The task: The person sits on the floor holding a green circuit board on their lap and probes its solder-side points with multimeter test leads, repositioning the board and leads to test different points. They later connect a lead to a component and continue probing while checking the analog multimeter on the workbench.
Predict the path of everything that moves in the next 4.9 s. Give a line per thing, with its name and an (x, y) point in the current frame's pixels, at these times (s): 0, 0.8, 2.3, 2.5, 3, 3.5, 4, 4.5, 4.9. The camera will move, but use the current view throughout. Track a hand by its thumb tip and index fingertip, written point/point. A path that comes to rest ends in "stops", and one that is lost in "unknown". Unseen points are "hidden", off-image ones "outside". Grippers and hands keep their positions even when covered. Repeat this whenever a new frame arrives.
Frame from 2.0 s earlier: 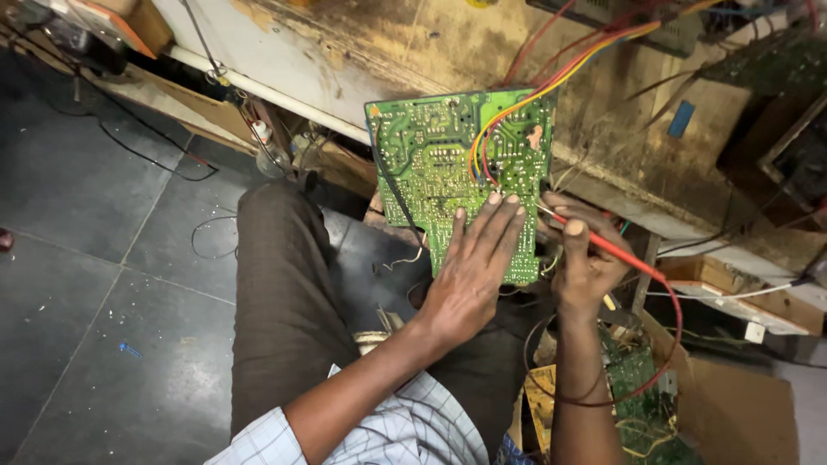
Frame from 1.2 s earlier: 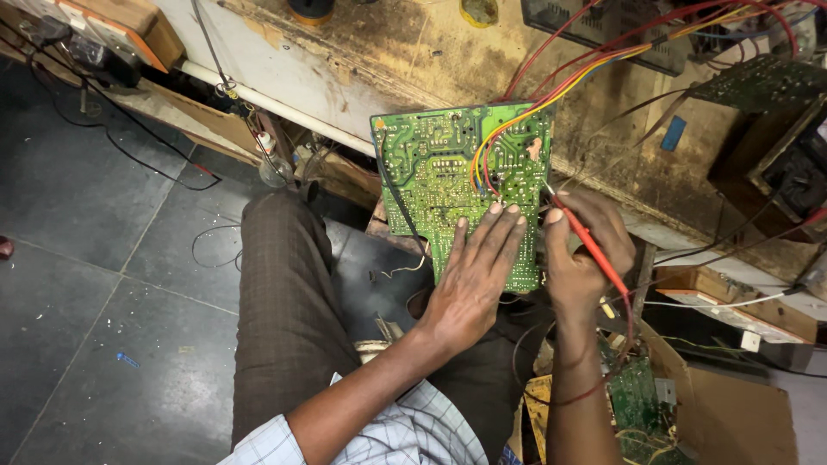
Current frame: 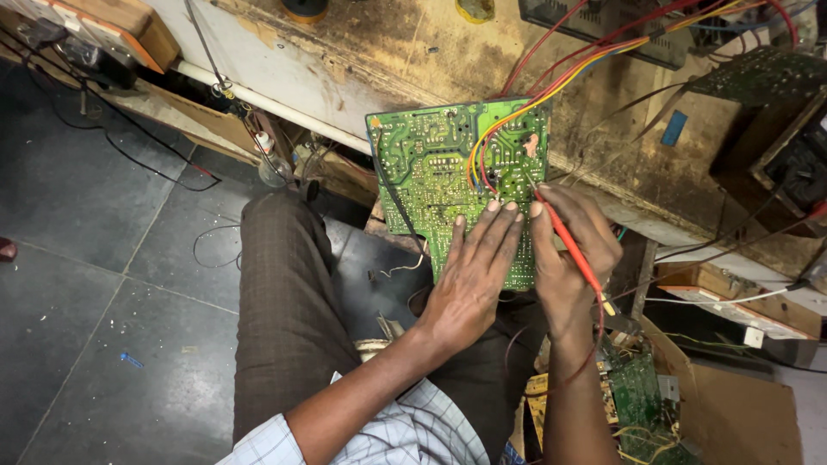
red multimeter probe: (570, 244) (577, 241) (576, 244) (571, 248) (552, 253) stops

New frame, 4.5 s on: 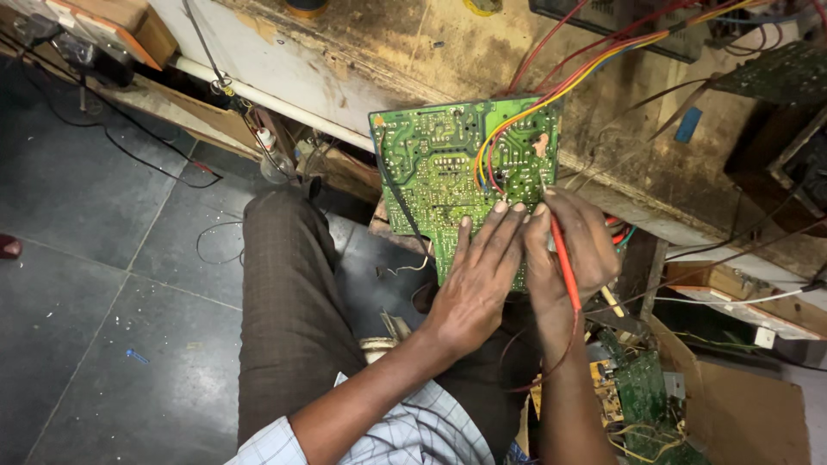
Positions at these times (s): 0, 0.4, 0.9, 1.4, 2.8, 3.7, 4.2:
red multimeter probe: (563, 258) (565, 257) (567, 255) (571, 259) (565, 251) (570, 249) (576, 247)
right hand: (543, 206)/(552, 191) (544, 204)/(552, 187) (545, 203)/(553, 186) (553, 204)/(560, 190) (537, 202)/(543, 189) (545, 197)/(553, 183) (549, 190)/(555, 177)

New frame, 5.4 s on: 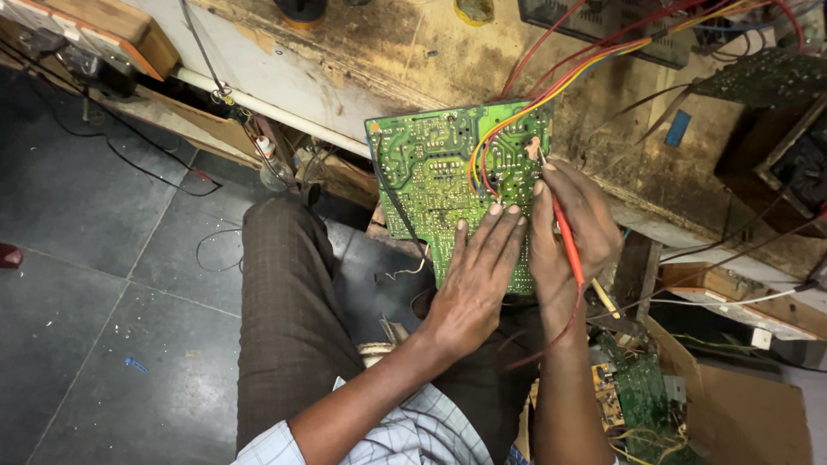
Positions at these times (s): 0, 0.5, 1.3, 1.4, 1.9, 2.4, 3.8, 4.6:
red multimeter probe: (569, 236) (575, 234) (575, 209) (575, 209) (574, 220) (580, 215) (588, 255) (599, 228)
right hand: (542, 185)/(550, 170) (547, 179)/(552, 163) (548, 161)/(556, 140) (544, 160)/(557, 139) (549, 164)/(553, 150) (550, 169)/(555, 159) (558, 218)/(564, 203) (566, 188)/(572, 174)

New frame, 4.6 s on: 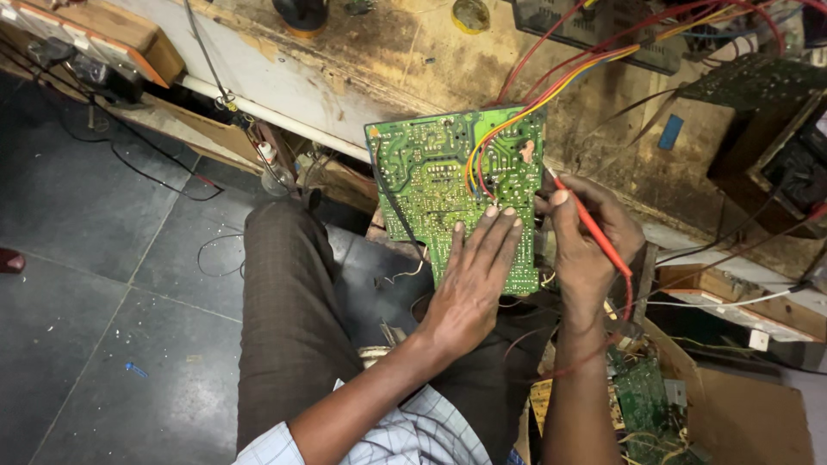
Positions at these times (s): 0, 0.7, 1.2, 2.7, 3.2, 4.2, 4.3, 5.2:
red multimeter probe: (594, 230) (597, 230) (592, 226) (612, 242) (609, 242) (606, 253) (601, 255) (637, 283)
right hand: (562, 191)/(568, 177) (559, 186)/(564, 175) (562, 186)/(568, 172) (587, 204)/(593, 188) (582, 205)/(592, 188) (574, 220)/(584, 203) (569, 221)/(578, 204) (618, 240)/(628, 224)

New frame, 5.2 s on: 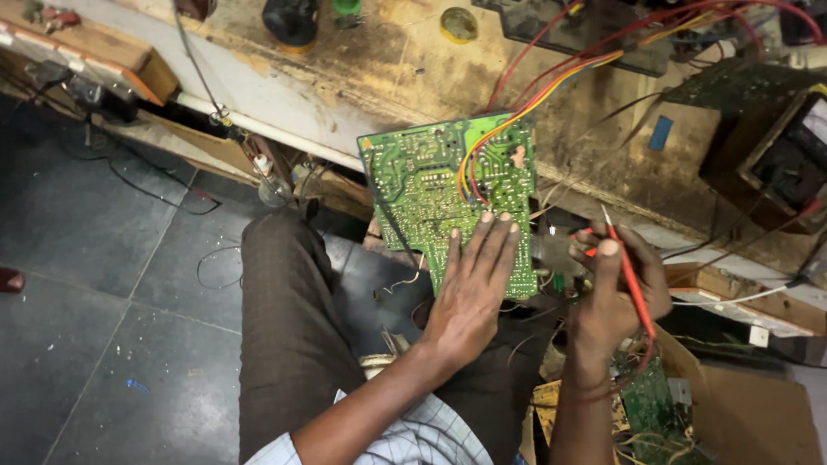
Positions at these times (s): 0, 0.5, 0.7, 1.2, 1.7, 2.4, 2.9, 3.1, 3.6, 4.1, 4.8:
red multimeter probe: (633, 284) (788, 409) (780, 415) (757, 432) (566, 346) (552, 396) (702, 461) (790, 372) (768, 198) (769, 201) (582, 284)
black multimeter probe: hidden hidden hidden hidden hidden (487, 332) (468, 334) (406, 288) (400, 282) (417, 273) (448, 258)
left hand: (482, 289)/(513, 229) (511, 326)/(531, 300) (513, 378)/(524, 365) (516, 340)/(506, 329) (530, 361)/(521, 351) (485, 325)/(498, 301) (477, 327)/(497, 306) (431, 276)/(444, 248) (427, 274)/(438, 250) (440, 263)/(453, 234) (486, 239)/(483, 219)
right hand: (612, 242)/(623, 226) (822, 369)/(815, 328) outside (724, 375)/(709, 357) (548, 323)/(557, 304) (517, 387)/(506, 342) (659, 412)/(654, 381) (763, 326)/(781, 312) (782, 172)/(781, 171) (775, 175)/(783, 165) (559, 253)/(581, 227)

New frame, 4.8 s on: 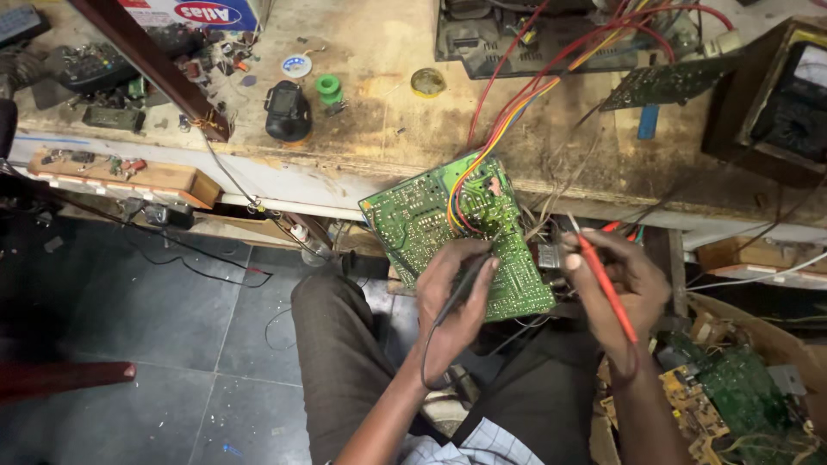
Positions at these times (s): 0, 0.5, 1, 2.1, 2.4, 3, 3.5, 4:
red multimeter probe: (605, 284) (566, 275) (561, 275) (563, 272) stops
black multimeter probe: (461, 287) (464, 267) (463, 252) (462, 245) (461, 236) (451, 223) (465, 239) (428, 229)
left hand: (493, 262)/(486, 244) (494, 244)/(488, 224) (491, 227)/(486, 205) (488, 217)/(484, 197) (486, 208)/(482, 188) (470, 192)/(461, 168) (483, 208)/(478, 185) (452, 201)/(444, 185)
right hand: (575, 258)/(589, 230) (535, 246)/(539, 227) (530, 246)/(535, 228) (532, 244)/(538, 228) (533, 242)/(537, 227) (534, 241)/(541, 226) stops

